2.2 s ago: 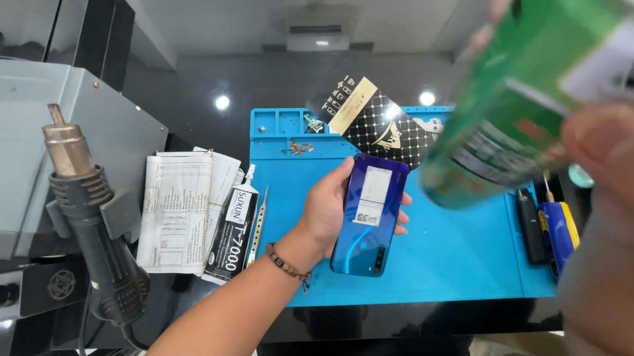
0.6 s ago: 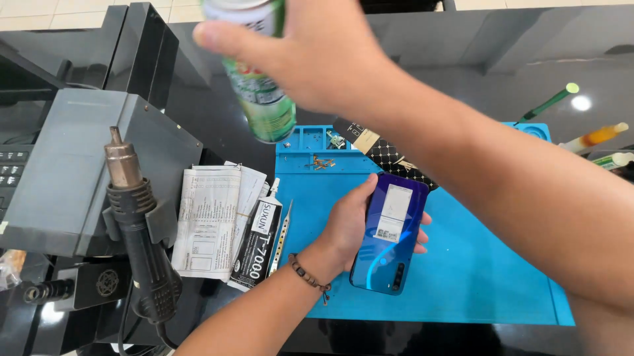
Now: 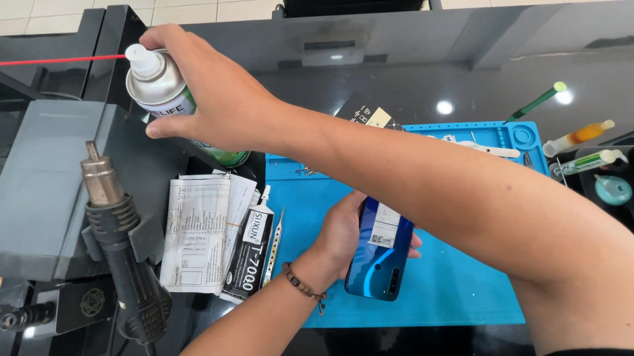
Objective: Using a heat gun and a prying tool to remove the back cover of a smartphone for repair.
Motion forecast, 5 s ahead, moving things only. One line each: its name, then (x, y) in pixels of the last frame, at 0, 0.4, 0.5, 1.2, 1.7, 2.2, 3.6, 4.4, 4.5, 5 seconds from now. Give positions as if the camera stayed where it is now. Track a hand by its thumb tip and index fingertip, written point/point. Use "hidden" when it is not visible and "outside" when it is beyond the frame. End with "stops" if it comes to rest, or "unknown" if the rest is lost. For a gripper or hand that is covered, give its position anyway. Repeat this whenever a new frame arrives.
blue smartphone: (381, 244) (383, 245) (383, 246) (400, 266) (402, 269) (434, 246) (410, 241) (394, 223) (410, 213) (407, 234)
black and gold prying card: (372, 119) (377, 116) (382, 122) (415, 165) (414, 167) hidden hidden (409, 306) (422, 297) (425, 142)
left hand: (373, 180)/(414, 207) (372, 183)/(420, 206) (375, 184)/(422, 208) (389, 203)/(442, 244) (396, 209)/(442, 246) (406, 206)/(422, 197) (359, 190)/(398, 157) (314, 173)/(363, 167) (322, 177)/(368, 173) (400, 196)/(435, 199)
right hand: (150, 133)/(146, 49) (177, 145)/(167, 17) (246, 141)/(239, 22) (427, 204)/(432, 207) (426, 206)/(427, 209) (453, 242)/(462, 231) (439, 262)/(393, 203) (442, 250)/(414, 231) (465, 244)/(434, 215) (438, 227)/(433, 229)

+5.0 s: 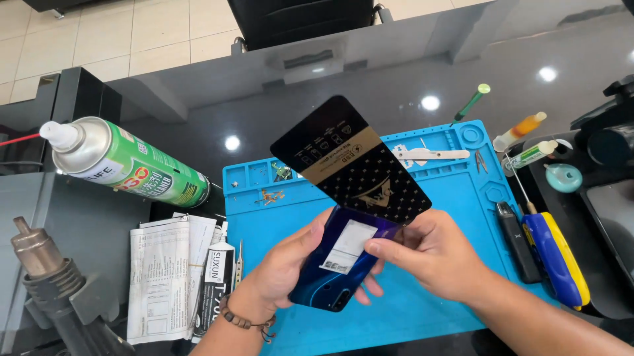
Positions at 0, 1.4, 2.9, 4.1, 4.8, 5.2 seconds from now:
blue smartphone: (343, 257) (373, 290) (301, 222) (309, 210) (285, 231) (286, 231)
black and gold prying card: (351, 164) (369, 203) (338, 300) (412, 193) (376, 212) (378, 215)
left hand: (323, 224)/(369, 218) (368, 245)/(404, 310) (254, 200)/(292, 189) (245, 203)/(281, 184) (208, 217)/(283, 194) (211, 218)/(289, 199)
right hand: (372, 246)/(371, 247) (380, 230)/(388, 235) (346, 272)/(351, 256) (376, 225)/(370, 211) (354, 241)/(351, 241) (353, 240)/(351, 236)

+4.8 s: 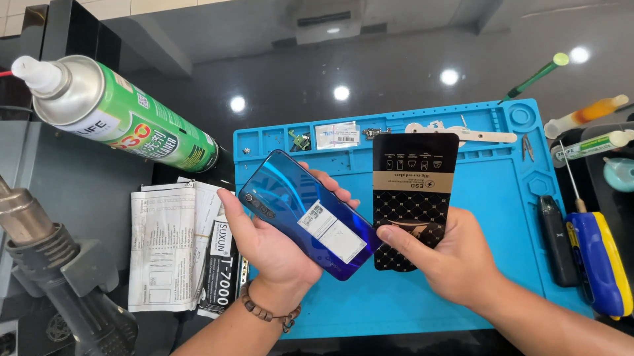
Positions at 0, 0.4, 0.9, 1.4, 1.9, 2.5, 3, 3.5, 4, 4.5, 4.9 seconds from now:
blue smartphone: (309, 215) (311, 215) (314, 217) (309, 210) (312, 213) (318, 217) (320, 218) (326, 219) (334, 226) stops
black and gold prying card: (412, 200) (414, 203) (415, 203) (404, 199) (409, 204) (408, 201) (401, 202) (400, 203) (401, 201) stops
left hand: (221, 191)/(310, 172) (224, 194)/(318, 178) (231, 193)/(324, 183) (230, 178)/(287, 139) (240, 177)/(291, 147) (245, 180)/(302, 148) (250, 178)/(306, 150) (258, 177)/(314, 152) (269, 180)/(323, 156) stops
right hand: (384, 231)/(379, 230) (382, 229)/(379, 223) (383, 228)/(384, 237) (378, 234)/(381, 236) (377, 234)/(378, 235) (376, 231)/(376, 230) (377, 232)/(374, 227) (376, 231)/(371, 213) (378, 228)/(372, 207) (375, 227)/(362, 205) (376, 229)/(363, 205)

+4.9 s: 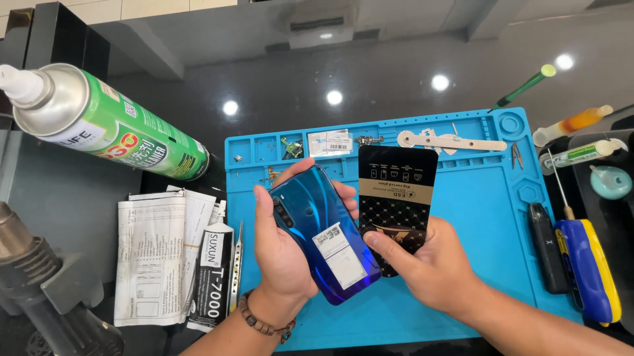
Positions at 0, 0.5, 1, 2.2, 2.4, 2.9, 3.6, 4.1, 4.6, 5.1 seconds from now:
green spray can with red straw: (115, 127) (115, 127) (115, 127) (115, 127) (115, 127) (115, 127) (532, 203) (503, 229) (505, 223) (499, 218)
blue smartphone: (324, 235) (330, 237) (334, 241) (338, 246) (328, 244) (321, 257) (300, 229) (290, 221) stops
black and gold prying card: (395, 207) (397, 206) (399, 203) (396, 198) (382, 194) (361, 188) (338, 175) (326, 160) stops
left hand: (259, 187)/(315, 165) (267, 188)/(322, 167) (274, 189)/(328, 171) (279, 185)/(333, 172) (266, 186)/(318, 170) (258, 190)/(305, 175) (225, 178)/(277, 151) (209, 174)/(262, 143) stops
right hand: (370, 238)/(356, 213) (371, 236)/(358, 213) (373, 234)/(358, 209) (373, 229)/(359, 201) (381, 216)/(375, 183) (89, 228)/outside (481, 251)/(543, 112) (458, 272)/(453, 207) (456, 261)/(454, 194) (451, 259)/(451, 183)

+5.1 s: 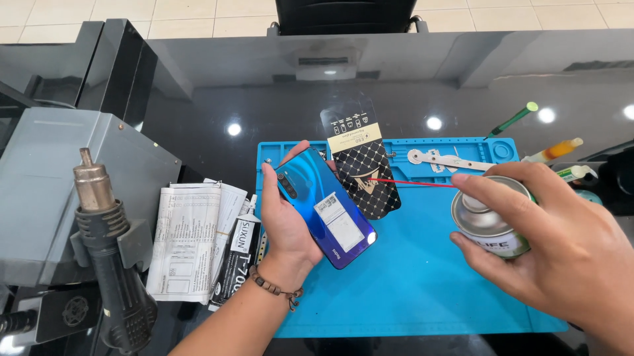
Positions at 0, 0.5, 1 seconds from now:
green spray can with red straw: (495, 220) (508, 220) (276, 74)
blue smartphone: (326, 208) (329, 212) (344, 227)
black and gold prying card: (361, 160) (364, 164) (382, 189)
left hand: (265, 163)/(309, 143) (268, 166)/(312, 148) (288, 173)/(336, 168)
right hand: (459, 244)/(461, 179) (469, 240)/(487, 163) (230, 38)/(250, 3)

